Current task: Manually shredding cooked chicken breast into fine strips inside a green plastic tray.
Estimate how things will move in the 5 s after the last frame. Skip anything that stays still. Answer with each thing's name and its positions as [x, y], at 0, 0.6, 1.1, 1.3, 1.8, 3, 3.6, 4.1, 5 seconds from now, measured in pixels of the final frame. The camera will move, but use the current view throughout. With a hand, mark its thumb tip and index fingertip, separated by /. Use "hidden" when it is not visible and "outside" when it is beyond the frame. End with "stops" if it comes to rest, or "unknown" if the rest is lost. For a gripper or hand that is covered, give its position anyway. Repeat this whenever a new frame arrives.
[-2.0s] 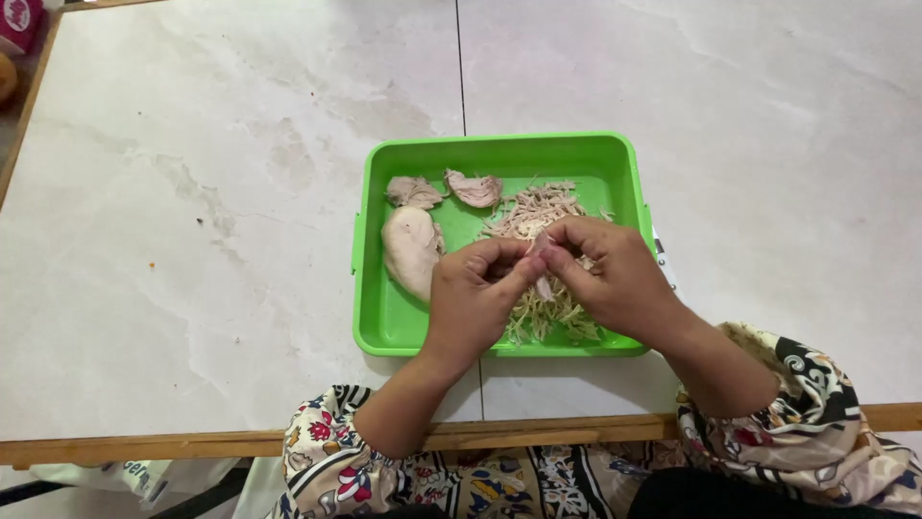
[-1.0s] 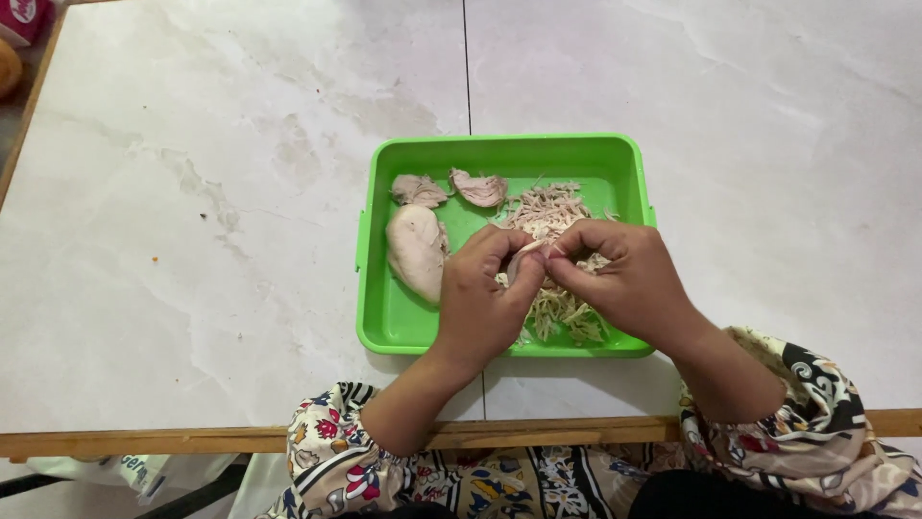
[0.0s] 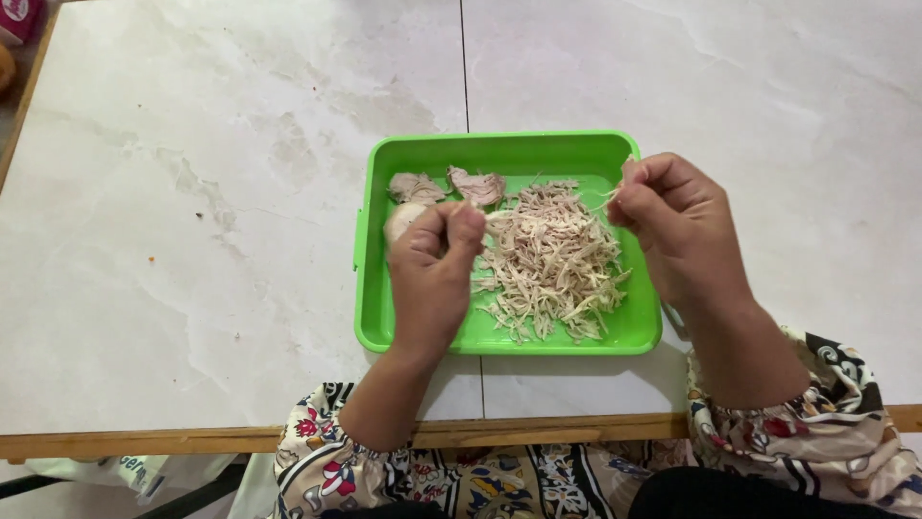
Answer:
small strip of cooked chicken: [480, 211] [538, 247] [516, 240] [533, 249] [527, 246] [487, 242] [512, 250] [551, 248] [548, 244]
left hand: [477, 212]/[487, 223] [543, 252]/[543, 252] [530, 244]/[527, 250] [545, 255]/[538, 257] [537, 249]/[534, 253] [512, 237]/[522, 240] [501, 261]/[504, 239] [553, 255]/[544, 243] [548, 255]/[543, 245]
right hand: [621, 190]/[626, 191] [555, 251]/[555, 259] [579, 225]/[577, 242] [552, 255]/[555, 268] [546, 261]/[542, 260] [578, 230]/[578, 226] [587, 213]/[579, 211] [556, 241]/[551, 233] [556, 253]/[557, 242]

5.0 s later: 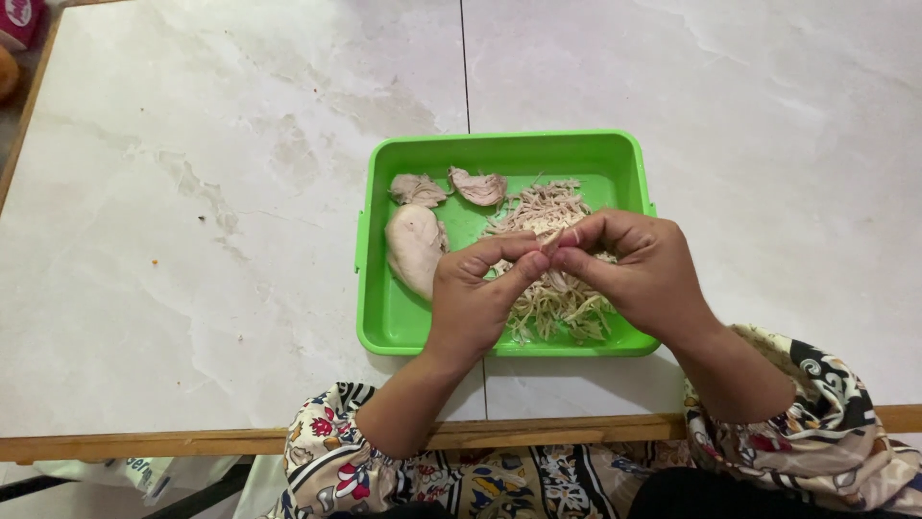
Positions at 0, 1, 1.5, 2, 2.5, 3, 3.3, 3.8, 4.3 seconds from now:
small strip of cooked chicken: [549, 245] [552, 250] [610, 246] [545, 241] [542, 242] [540, 244] [516, 240] [544, 252] [550, 253]
left hand: [550, 256]/[544, 247] [557, 265]/[546, 254] [454, 212]/[452, 225] [546, 255]/[539, 251] [547, 256]/[545, 255] [543, 261]/[536, 259] [528, 255]/[531, 259] [546, 264]/[546, 268] [553, 265]/[542, 257]
right hand: [557, 255]/[558, 244] [554, 258]/[558, 268] [605, 228]/[607, 230] [550, 257]/[552, 248] [564, 244]/[563, 259] [552, 254]/[555, 268] [577, 230]/[580, 247] [552, 267]/[557, 275] [554, 258]/[550, 260]

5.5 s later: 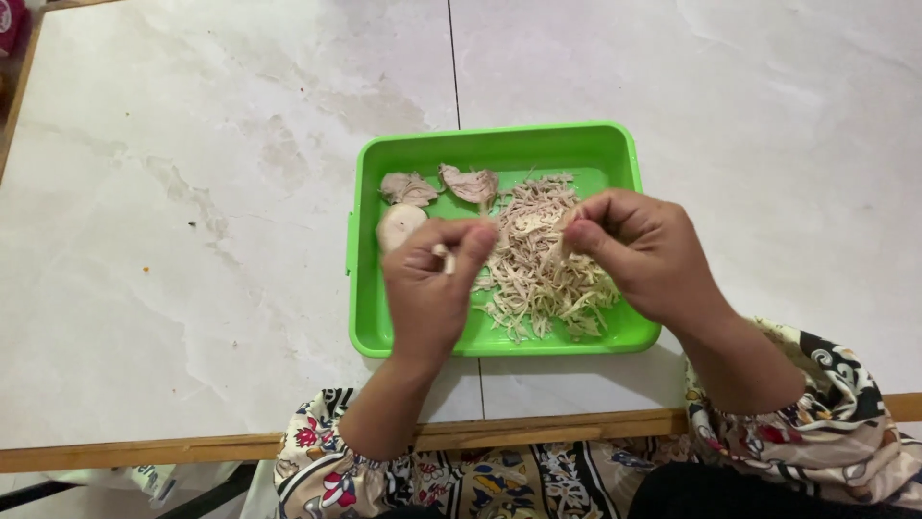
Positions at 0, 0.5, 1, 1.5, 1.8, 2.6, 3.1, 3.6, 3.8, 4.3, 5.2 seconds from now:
small strip of cooked chicken: [565, 238] [552, 250] [554, 244] [544, 256] [548, 270] [541, 262] [538, 261] [542, 255] [543, 254] [617, 183] [606, 197]
left hand: [497, 229]/[497, 230] [493, 233]/[499, 236] [542, 278]/[544, 235] [547, 260]/[544, 250] [545, 257]/[543, 264] [543, 257]/[528, 253] [539, 254]/[535, 258] [537, 258]/[533, 257] [542, 254]/[532, 255] [519, 243]/[519, 250] [529, 253]/[526, 268]
right hand: [566, 227]/[562, 237] [555, 241]/[557, 253] [563, 237]/[560, 237] [548, 246]/[551, 254] [551, 241]/[553, 259] [544, 257]/[543, 259] [553, 247]/[553, 259] [544, 256]/[543, 253] [548, 256]/[541, 253] [623, 175]/[618, 185] [600, 204]/[598, 206]

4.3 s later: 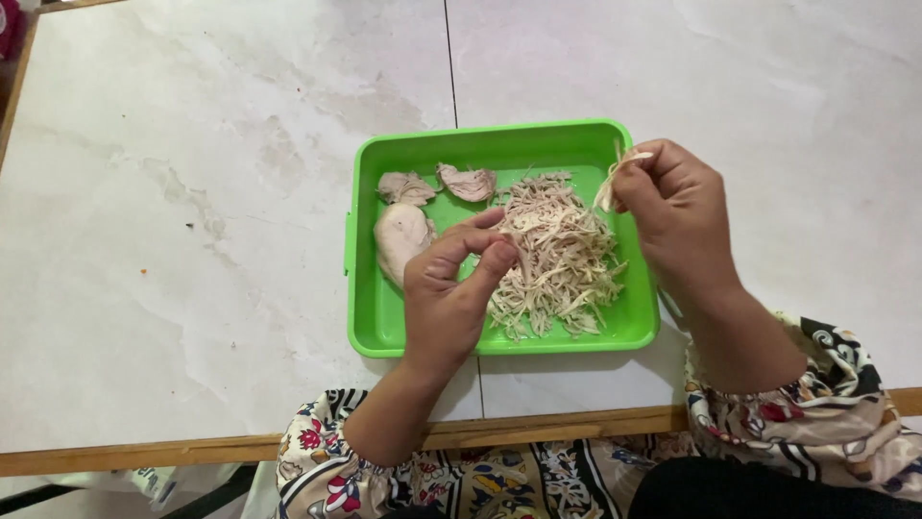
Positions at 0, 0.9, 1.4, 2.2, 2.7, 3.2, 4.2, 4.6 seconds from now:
small strip of cooked chicken: [612, 180] [602, 194] [553, 245] [557, 251] [547, 252] [543, 241] [567, 222] hidden
left hand: [516, 241]/[515, 248] [525, 251]/[522, 266] [539, 260]/[536, 269] [539, 259]/[537, 271] [534, 257]/[531, 262] [537, 259]/[526, 259] [526, 261]/[521, 272] [506, 282]/[525, 277]
right hand: [618, 172]/[614, 182] [596, 201]/[594, 204] [545, 252]/[540, 258] [548, 259]/[548, 259] [546, 259]/[542, 261] [542, 253]/[544, 258] [572, 227]/[568, 222] [598, 213]/[581, 195]

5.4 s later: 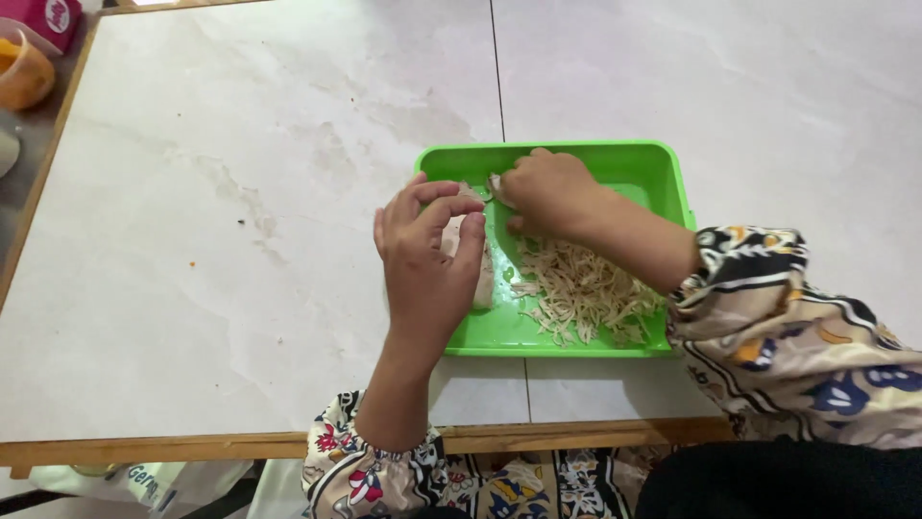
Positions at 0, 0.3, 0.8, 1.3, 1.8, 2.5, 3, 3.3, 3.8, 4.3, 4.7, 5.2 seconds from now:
pinkish chunk of cooked chicken: [501, 187] [488, 191] [494, 218] [478, 221] [494, 216] [521, 231] [514, 242] [502, 242] [503, 232] [456, 215] [477, 223] [593, 243]
elongated chicken piece with a trailing strand: hidden hidden hidden hidden hidden hidden hidden hidden hidden [629, 138] [528, 190] [513, 196]
left hand: [478, 217]/[480, 214] [466, 217]/[458, 191] [523, 223]/[509, 217] [500, 217]/[486, 213] [512, 224]/[497, 206] [536, 241]/[516, 205] [511, 230]/[515, 217] [484, 219]/[499, 204] [518, 227]/[508, 201] [452, 204]/[454, 193] [475, 207]/[468, 193] [578, 257]/[570, 224]
right hand: [513, 223]/[516, 198] [500, 206]/[507, 196] [506, 232]/[507, 222] [496, 229]/[499, 224] [543, 191]/[510, 195] [533, 235]/[531, 211] [539, 232]/[524, 221] [536, 219]/[522, 209] [529, 215]/[531, 199] [634, 140]/[647, 123] [542, 213]/[535, 163] [588, 262]/[580, 248]

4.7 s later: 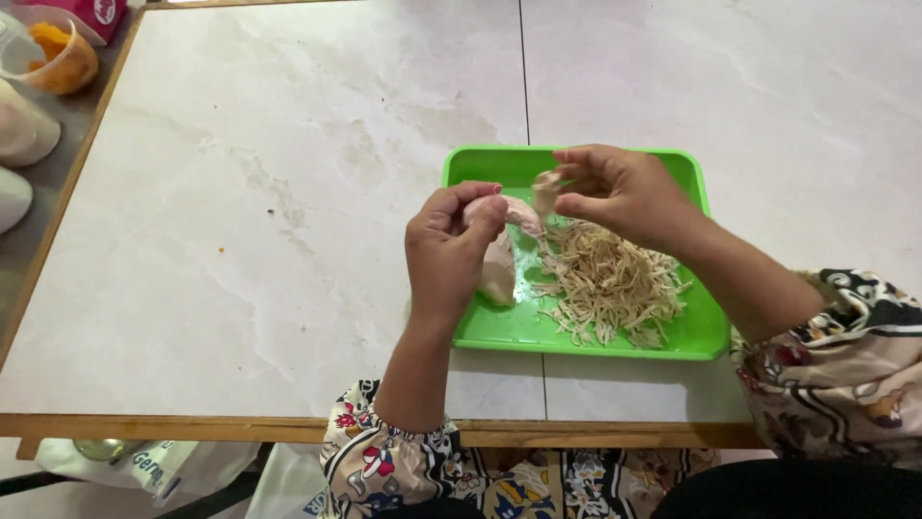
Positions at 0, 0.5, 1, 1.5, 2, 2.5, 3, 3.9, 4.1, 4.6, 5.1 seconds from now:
pinkish chunk of cooked chicken: [510, 212] [607, 239] [647, 239] [645, 245] [643, 256] [632, 242] [688, 196] [639, 255] [638, 254] [624, 258] [631, 242]
left hand: [503, 200]/[496, 187] [600, 253]/[594, 221] [648, 251]/[633, 231] [642, 257]/[632, 246] [629, 263]/[632, 256] [607, 238]/[607, 234] [516, 185]/[515, 193] [648, 252]/[643, 249] [646, 255]/[638, 247] [626, 258]/[625, 264] [651, 251]/[637, 246]
right hand: [565, 211]/[560, 163] [610, 258]/[602, 244] [637, 267]/[637, 259] [639, 257]/[647, 276] [641, 253]/[643, 268] [651, 240]/[649, 259] [680, 211]/[677, 202] [651, 254]/[646, 260] [646, 254]/[643, 251] [639, 255]/[640, 269] [639, 263]/[633, 256]

